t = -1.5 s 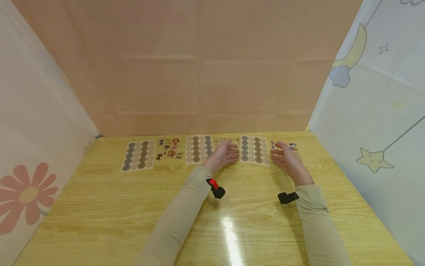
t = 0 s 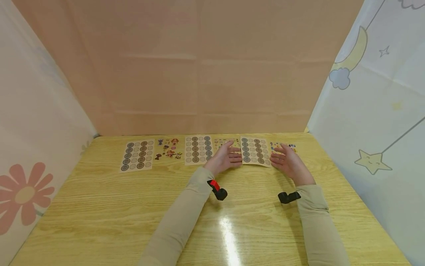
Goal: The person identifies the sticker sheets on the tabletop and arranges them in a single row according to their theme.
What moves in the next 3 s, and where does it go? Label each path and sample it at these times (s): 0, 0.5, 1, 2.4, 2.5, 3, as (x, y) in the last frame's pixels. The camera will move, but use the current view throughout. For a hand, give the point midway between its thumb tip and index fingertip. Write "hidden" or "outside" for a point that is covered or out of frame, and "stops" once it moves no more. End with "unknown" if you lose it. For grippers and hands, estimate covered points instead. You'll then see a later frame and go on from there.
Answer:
kraft sheet of round stickers: (256, 151) (255, 154) (255, 158) (253, 154) (250, 155) (227, 163)
left hand: (241, 146) (240, 148) (245, 156) (244, 158) (240, 159) (214, 170)
right hand: (284, 146) (285, 149) (281, 154) (272, 151) (269, 151) (247, 159)

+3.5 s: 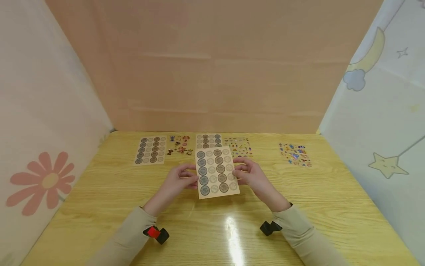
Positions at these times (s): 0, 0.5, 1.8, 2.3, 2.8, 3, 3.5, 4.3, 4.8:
kraft sheet of round stickers: (216, 171) (194, 188) (158, 195) (157, 194) (155, 195) stops
left hand: (201, 175) (177, 190) (139, 195) (136, 196) (134, 196) (133, 197) (133, 198) (128, 191) (128, 179)
right hand: (235, 168) (215, 183) (178, 191) (180, 184) (176, 186) (175, 186) unknown

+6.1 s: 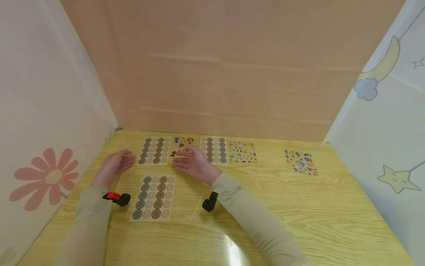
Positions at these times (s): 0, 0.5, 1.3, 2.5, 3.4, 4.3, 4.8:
kraft sheet of round stickers: (155, 151) (155, 151) (155, 151) (154, 154) (176, 163) (194, 182) (198, 192)
left hand: (130, 152) (133, 149) (133, 151) (139, 161) (158, 170) (177, 187) (182, 195)
right hand: (182, 151) (179, 152) (177, 153) (172, 158) (193, 169) (212, 186) (217, 187)

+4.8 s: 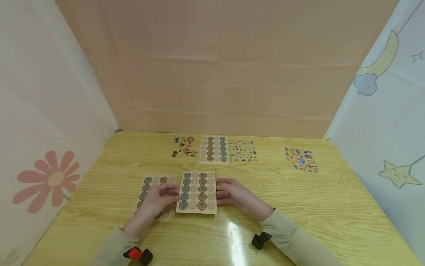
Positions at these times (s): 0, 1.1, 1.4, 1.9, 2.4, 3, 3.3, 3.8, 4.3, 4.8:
kraft sheet of round stickers: (197, 191) (193, 192) (191, 194) stops
left hand: (182, 195) (174, 193) (171, 194) (167, 194) (166, 194) (166, 194) (166, 194) (166, 194) (166, 193) (182, 183)

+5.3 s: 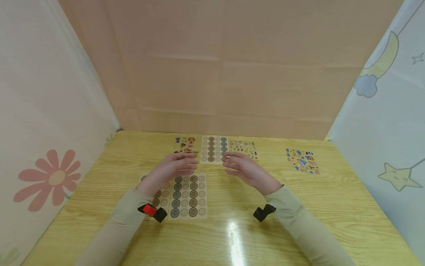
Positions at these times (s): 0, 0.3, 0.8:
left hand: (195, 159) (200, 151) (199, 145)
right hand: (229, 158) (232, 150) (235, 143)

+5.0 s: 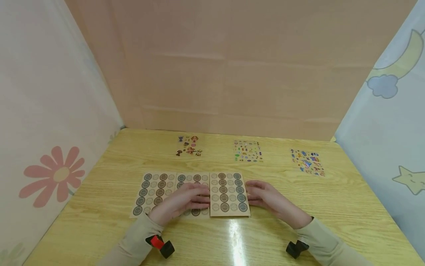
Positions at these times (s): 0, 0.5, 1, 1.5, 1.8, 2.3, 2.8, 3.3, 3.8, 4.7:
left hand: (211, 192) (211, 190) (211, 190) (211, 191) (211, 191) (211, 191) (208, 187) (195, 168) (182, 151) (168, 140)

